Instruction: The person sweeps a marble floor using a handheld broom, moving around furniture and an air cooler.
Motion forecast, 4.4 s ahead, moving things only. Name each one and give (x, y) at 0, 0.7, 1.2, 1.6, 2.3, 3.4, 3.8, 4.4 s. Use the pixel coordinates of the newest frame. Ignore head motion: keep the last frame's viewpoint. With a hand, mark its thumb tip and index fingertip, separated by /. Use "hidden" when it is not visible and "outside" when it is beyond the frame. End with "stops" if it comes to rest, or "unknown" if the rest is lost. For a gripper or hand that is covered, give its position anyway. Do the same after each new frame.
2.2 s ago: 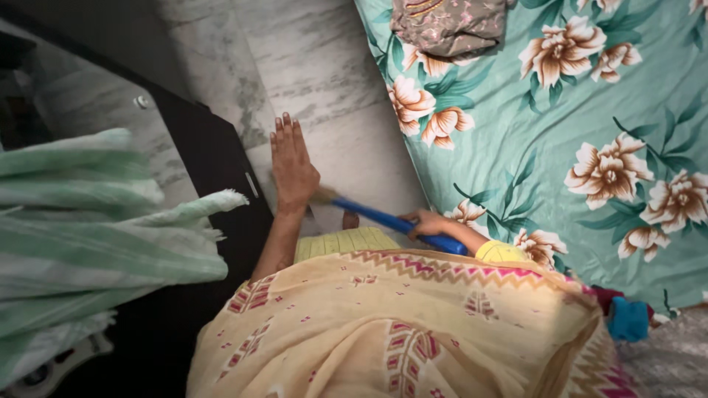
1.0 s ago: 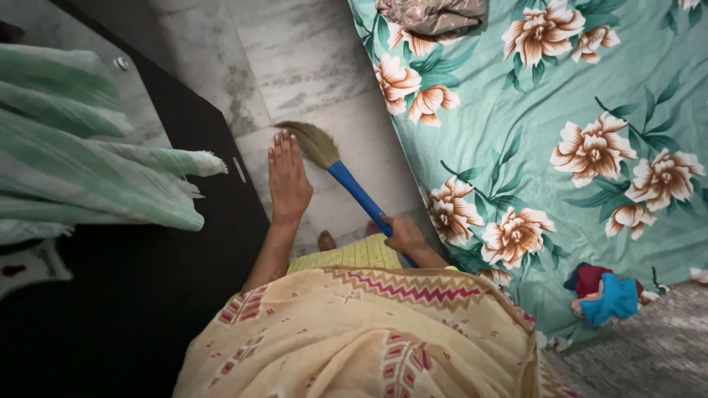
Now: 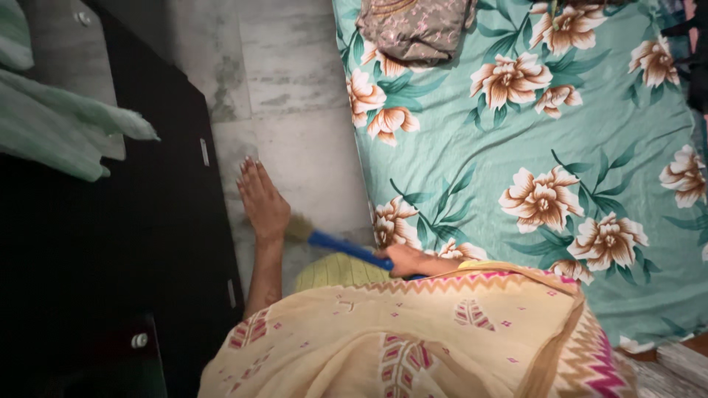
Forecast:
grass broom with blue handle: (323, 240) (321, 180) (307, 250) (310, 221) (293, 217) (270, 193) (287, 131) (257, 111)
left hand: (270, 188)/(255, 163) (261, 191)/(247, 165) (242, 203)/(223, 180) (225, 221)/(205, 194) (219, 214)/(199, 188) (220, 151)/(177, 120) (203, 140)/(169, 104) (215, 94)/(180, 53)
right hand: (391, 272)/(374, 257) (358, 220)/(350, 203) (365, 262)/(350, 250) (340, 237)/(335, 225) (350, 236)/(338, 219) (310, 219)/(307, 202) (312, 159)/(311, 141) (310, 140)/(305, 124)

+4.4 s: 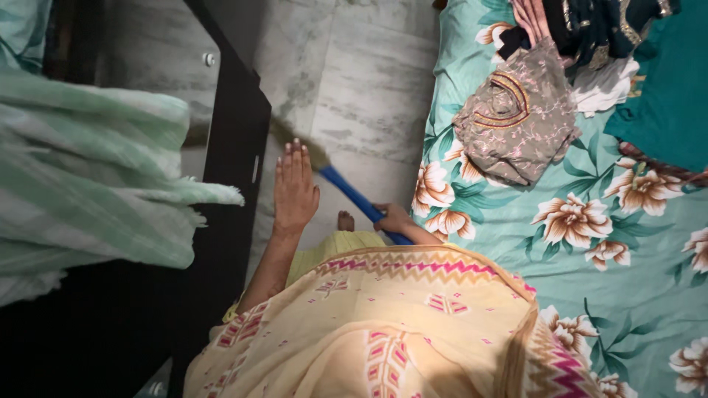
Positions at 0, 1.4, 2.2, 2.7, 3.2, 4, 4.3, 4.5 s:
grass broom with blue handle: (334, 178) (382, 134) (325, 134) (350, 52) (327, 81) outside (328, 63) (332, 28)
left hand: (317, 187)/(302, 147) (313, 97)/(300, 49) (297, 72)/(282, 21) (285, 56)/(265, 7) (306, 9)/outside outside outside outside
right hand: (376, 227)/(375, 205) (401, 165)/(407, 161) (356, 173)/(357, 158) (364, 111)/(366, 97) (367, 111)/(362, 104) (374, 71)/(377, 49) (351, 80)/(353, 78) (359, 58)/(364, 62)

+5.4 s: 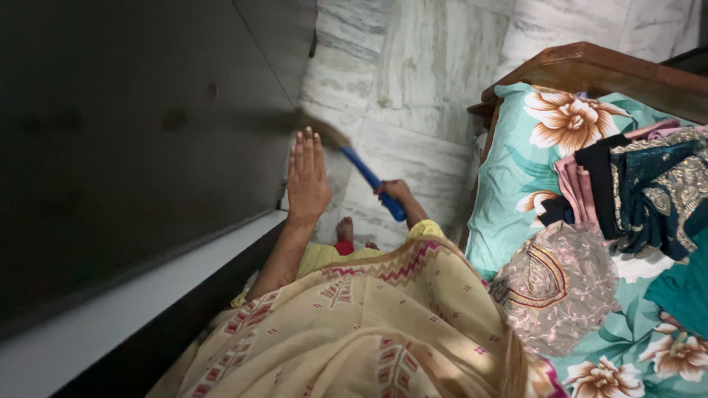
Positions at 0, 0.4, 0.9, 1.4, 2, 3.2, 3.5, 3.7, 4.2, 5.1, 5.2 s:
grass broom with blue handle: (352, 156) (389, 102) (389, 209) (417, 125) (412, 243) (426, 216) (453, 172) (458, 185) (437, 146) (469, 94) (484, 76)
left hand: (315, 171)/(314, 136) (305, 170)/(302, 135) (325, 169)/(327, 135) (346, 175)/(351, 144) (365, 182)/(379, 150) (385, 191)/(404, 159) (380, 188)/(400, 158) (378, 186)/(395, 155) (380, 177)/(393, 144) (442, 135)/(440, 98) (450, 135)/(448, 98)
right hand: (372, 190)/(374, 190) (398, 181)/(410, 159) (416, 247)/(417, 238) (421, 213)/(435, 197) (408, 273)/(409, 276) (392, 237)/(393, 236) (423, 248)/(440, 233) (405, 241)/(419, 230) (414, 203)/(419, 198) (459, 149)/(457, 137) (464, 149)/(467, 133)

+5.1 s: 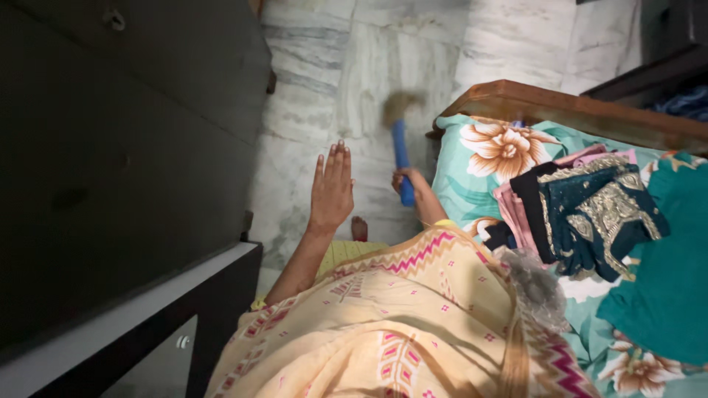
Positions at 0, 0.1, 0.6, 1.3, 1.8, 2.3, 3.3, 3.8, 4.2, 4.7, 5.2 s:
grass broom with blue handle: (398, 133) (411, 116) (367, 200) (347, 143) (302, 185) (335, 163) (327, 174) (324, 70) (319, 131) (340, 111) (338, 22)
left hand: (353, 182)/(345, 150) (361, 183)/(352, 150) (360, 170)/(361, 139) (336, 189)/(320, 159) (329, 190)/(323, 160) (329, 199)/(328, 181) (293, 134)/(292, 102) (291, 129)/(292, 98) (293, 120)/(292, 88) (300, 88)/(290, 50) (318, 26)/outside
right hand: (393, 184)/(393, 173) (399, 184)/(403, 168) (403, 239)/(392, 211) (367, 169)/(369, 167) (362, 229)/(355, 207) (366, 184)/(364, 182) (359, 206)/(358, 192) (340, 138)/(345, 119) (347, 185)/(348, 164) (374, 145)/(375, 137) (360, 91)/(365, 75)

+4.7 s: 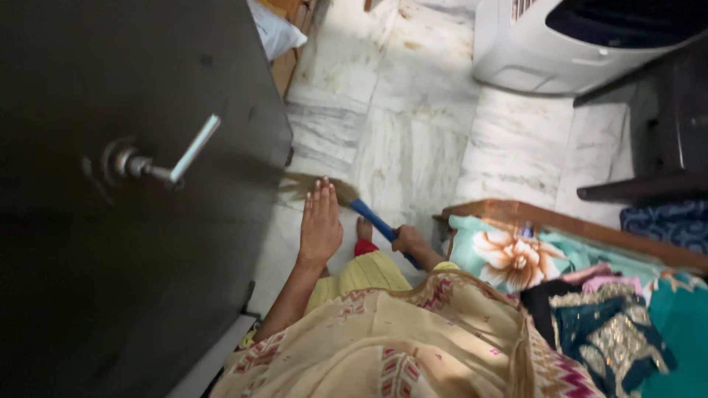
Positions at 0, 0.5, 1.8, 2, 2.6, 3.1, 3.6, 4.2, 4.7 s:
grass broom with blue handle: (362, 209) (366, 127) (366, 156) (363, 126) (352, 115) (369, 89) (349, 99) (381, 43) (351, 37)
left hand: (335, 218)/(330, 184) (357, 163)/(348, 129) (368, 134)/(362, 102) (367, 122)/(364, 91) (343, 78)/(341, 44) (337, 52)/(334, 14) (340, 46)/(338, 8) (356, 18)/outside outside
right hand: (393, 248)/(394, 237) (382, 192)/(387, 176) (389, 173)/(386, 165) (393, 159)/(394, 153) (377, 156)/(377, 139) (389, 124)/(395, 116) (376, 139)/(375, 121) (395, 75)/(398, 79) (379, 64)/(376, 67)

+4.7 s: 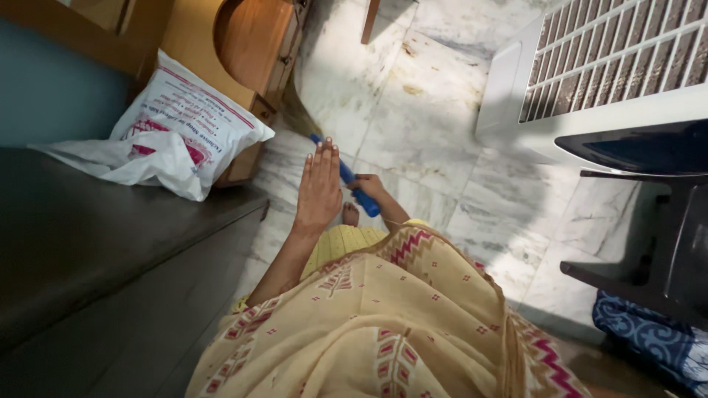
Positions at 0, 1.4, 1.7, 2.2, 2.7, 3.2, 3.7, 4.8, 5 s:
grass broom with blue handle: (322, 146) (443, 90) (405, 174) (454, 138) (461, 156) (413, 226) (437, 103) (433, 249) (430, 224)
left hand: (335, 182)/(333, 146) (356, 180)/(362, 146) (374, 178)/(384, 143) (390, 171)/(405, 138) (409, 125)/(436, 97) (416, 121)/(445, 100) (417, 109)/(445, 91) (466, 187)/(505, 187) (476, 202)/(514, 205)
right hand: (350, 185)/(349, 178) (444, 173)/(451, 148) (443, 240)/(443, 221) (457, 203)/(460, 190) (426, 235)/(430, 233) (394, 236)/(386, 236) (399, 190)/(411, 184) (389, 249)/(383, 254) (384, 263)/(389, 267)

